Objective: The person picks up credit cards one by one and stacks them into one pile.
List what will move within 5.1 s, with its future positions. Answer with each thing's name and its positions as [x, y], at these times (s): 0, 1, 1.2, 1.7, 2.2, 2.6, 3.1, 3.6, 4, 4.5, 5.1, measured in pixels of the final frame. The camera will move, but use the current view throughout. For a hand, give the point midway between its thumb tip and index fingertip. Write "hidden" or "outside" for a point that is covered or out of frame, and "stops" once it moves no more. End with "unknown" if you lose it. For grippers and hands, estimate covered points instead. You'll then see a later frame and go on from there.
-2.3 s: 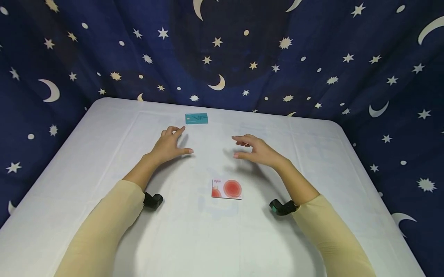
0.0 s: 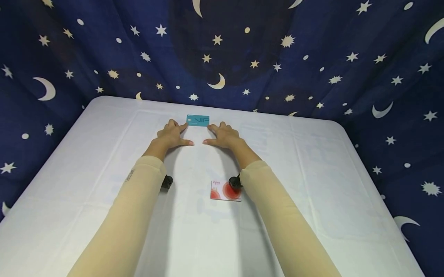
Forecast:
teal VIP credit card: [198, 120] [199, 123] [199, 125] [200, 127] [200, 127] [202, 129] stops

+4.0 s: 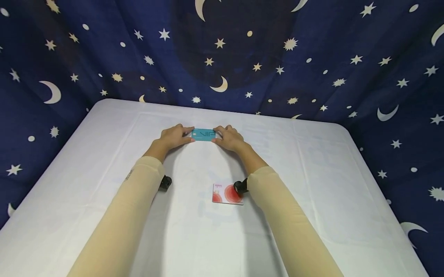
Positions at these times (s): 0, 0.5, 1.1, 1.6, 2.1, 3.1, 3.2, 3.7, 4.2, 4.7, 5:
teal VIP credit card: [204, 135] [204, 135] [204, 134] [204, 134] [206, 135] [212, 141] [213, 141] [216, 146] [221, 152] [224, 157] [225, 161]
left hand: [200, 133] [201, 133] [201, 132] [201, 132] [204, 134] [210, 141] [211, 141] [214, 147] [219, 151] [222, 156] [222, 160]
right hand: [219, 134] [220, 134] [221, 133] [221, 134] [221, 136] [227, 142] [228, 142] [232, 149] [237, 155] [241, 160] [242, 164]

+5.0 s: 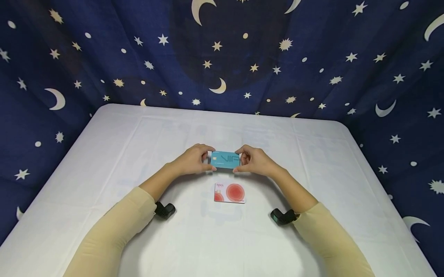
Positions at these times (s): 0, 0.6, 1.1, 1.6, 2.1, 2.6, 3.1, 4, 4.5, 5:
teal VIP credit card: [225, 160] [228, 167] [231, 177] [233, 185] [230, 190] stops
left hand: [222, 160] [225, 168] [227, 179] [228, 187] [227, 192] stops
right hand: [242, 163] [246, 171] [249, 181] [250, 190] [249, 195] stops

